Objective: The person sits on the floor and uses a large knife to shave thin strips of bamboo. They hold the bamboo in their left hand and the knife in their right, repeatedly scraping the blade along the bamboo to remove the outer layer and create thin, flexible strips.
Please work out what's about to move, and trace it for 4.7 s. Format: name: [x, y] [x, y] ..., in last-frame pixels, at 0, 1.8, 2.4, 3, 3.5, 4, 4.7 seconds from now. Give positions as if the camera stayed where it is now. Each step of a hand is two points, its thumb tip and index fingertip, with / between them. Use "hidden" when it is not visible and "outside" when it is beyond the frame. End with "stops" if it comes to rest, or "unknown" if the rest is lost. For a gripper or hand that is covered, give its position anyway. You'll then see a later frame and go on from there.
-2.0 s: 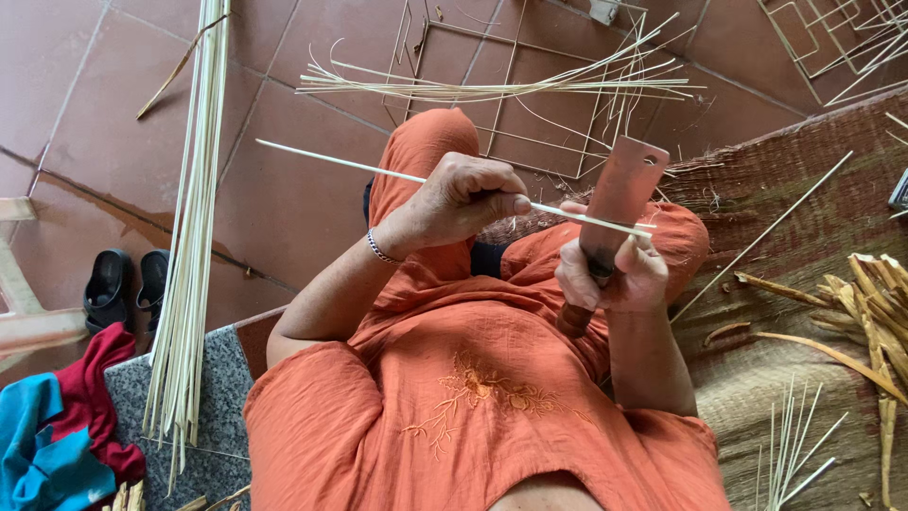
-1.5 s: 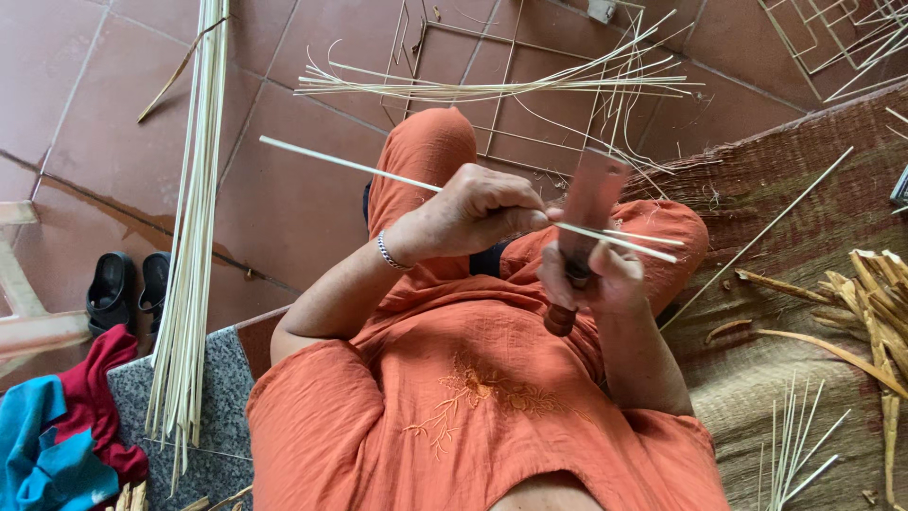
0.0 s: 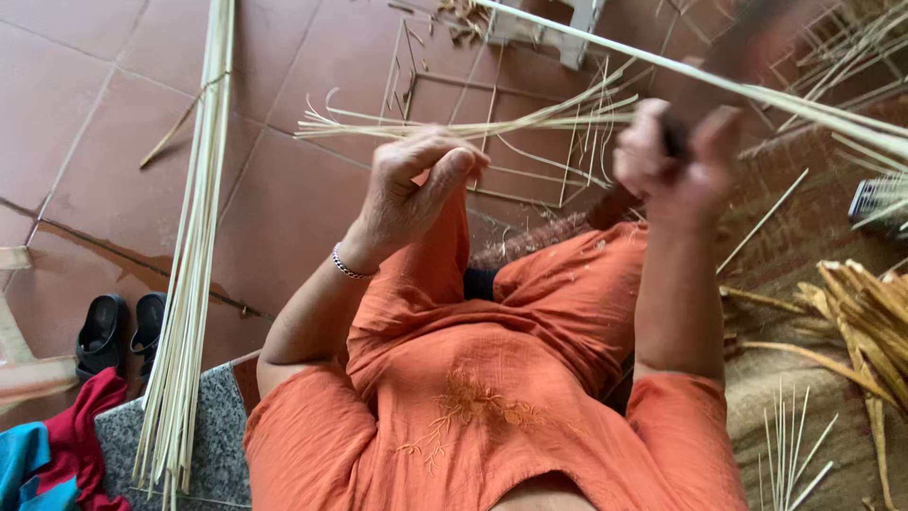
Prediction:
large knife with wooden handle: [698, 97] hidden outside [854, 208] outside outside [661, 236]
long thin bamboo strip: [695, 74] [602, 151] [600, 144] [671, 186] [735, 313] [758, 292] [772, 186]
thin split bamboo strip: hidden hidden [639, 141] [713, 252] [854, 404] [832, 298] [779, 205]
left hand: [471, 154]/[484, 157] [418, 263]/[433, 267] [449, 252]/[459, 254] [563, 272]/[568, 279] [654, 400]/[646, 402] [702, 310]/[713, 312] [568, 226]/[574, 221]

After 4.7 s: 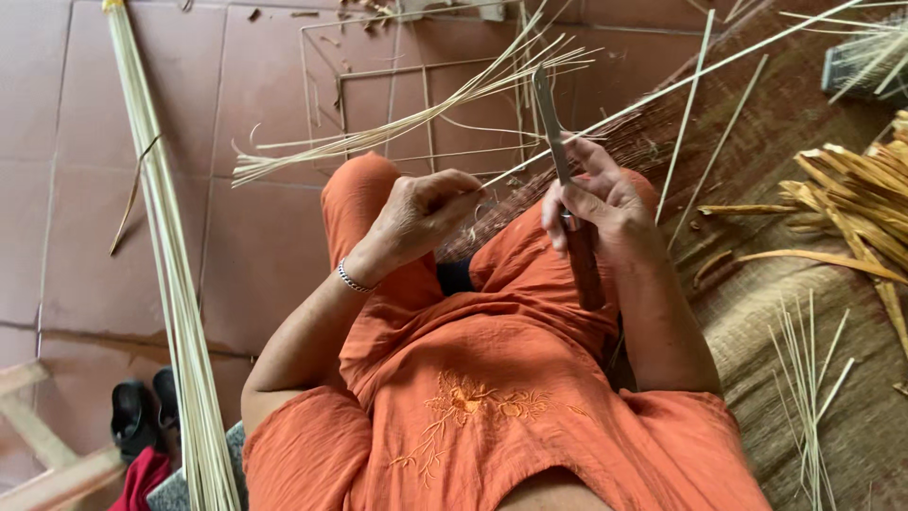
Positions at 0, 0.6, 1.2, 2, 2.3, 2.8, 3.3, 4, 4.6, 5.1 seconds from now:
large knife with wooden handle: [565, 182] [488, 204] [531, 152] [594, 119] [622, 100] [490, 148] [497, 130] [470, 150] [594, 93] [688, 83]
long thin bamboo strip: [653, 97] [584, 109] [486, 159] [456, 172] [288, 129] [112, 179] [548, 64] [476, 109] [439, 130] [460, 119]
left hand: [476, 200]/[482, 193] [461, 209]/[458, 206] [387, 230]/[388, 224] [366, 226]/[364, 223] [252, 172]/[256, 176] [254, 136]/[225, 126] [387, 171]/[383, 159] [387, 168]/[381, 167] [304, 201]/[300, 202] [274, 200]/[267, 199]
right hand: [567, 185]/[554, 144] [492, 201]/[485, 189] [529, 147]/[528, 134] [599, 106]/[592, 96] [627, 86]/[617, 72] [488, 146]/[461, 115] [491, 121]/[477, 91] [470, 139]/[463, 128] [593, 75]/[591, 61] [709, 39]/[697, 29]

